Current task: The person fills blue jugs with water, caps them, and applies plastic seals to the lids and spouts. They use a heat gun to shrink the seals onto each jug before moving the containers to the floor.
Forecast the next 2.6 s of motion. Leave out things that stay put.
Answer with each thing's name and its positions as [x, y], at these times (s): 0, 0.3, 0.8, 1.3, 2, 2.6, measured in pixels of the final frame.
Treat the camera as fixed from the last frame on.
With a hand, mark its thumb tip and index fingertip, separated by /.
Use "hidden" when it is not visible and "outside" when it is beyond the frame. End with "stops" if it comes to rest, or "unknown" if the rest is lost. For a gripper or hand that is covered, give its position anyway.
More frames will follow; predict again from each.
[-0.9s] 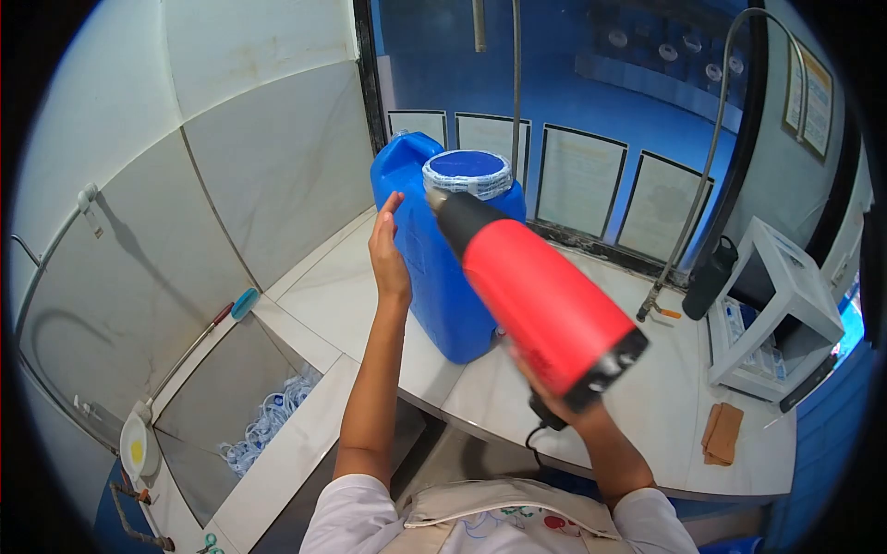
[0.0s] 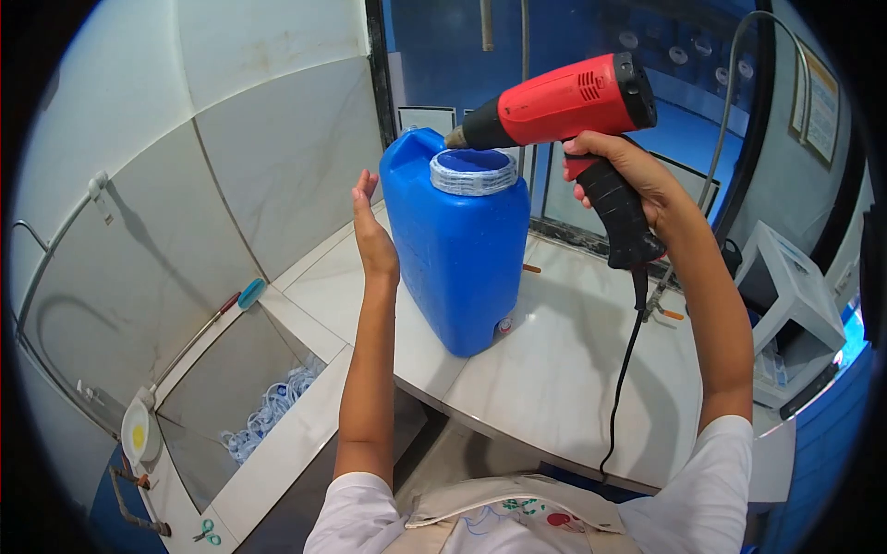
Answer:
blue water jug: [456, 247] [456, 247] [507, 254] [543, 255] [517, 241] [447, 230]
red and black heat gun: [571, 111] [569, 187] [686, 276] [812, 270] [804, 270] [804, 270]
left hand: [355, 185]/[371, 164] [333, 194]/[349, 173] [411, 169]/[421, 160] [521, 165]/[483, 140] [518, 174]/[487, 143] [421, 145]/[439, 134]
right hand: [570, 145]/[570, 152] [561, 249]/[564, 234] [675, 329]/[672, 311] [815, 283]/[819, 271] [627, 266]/[625, 249] [520, 281]/[499, 285]

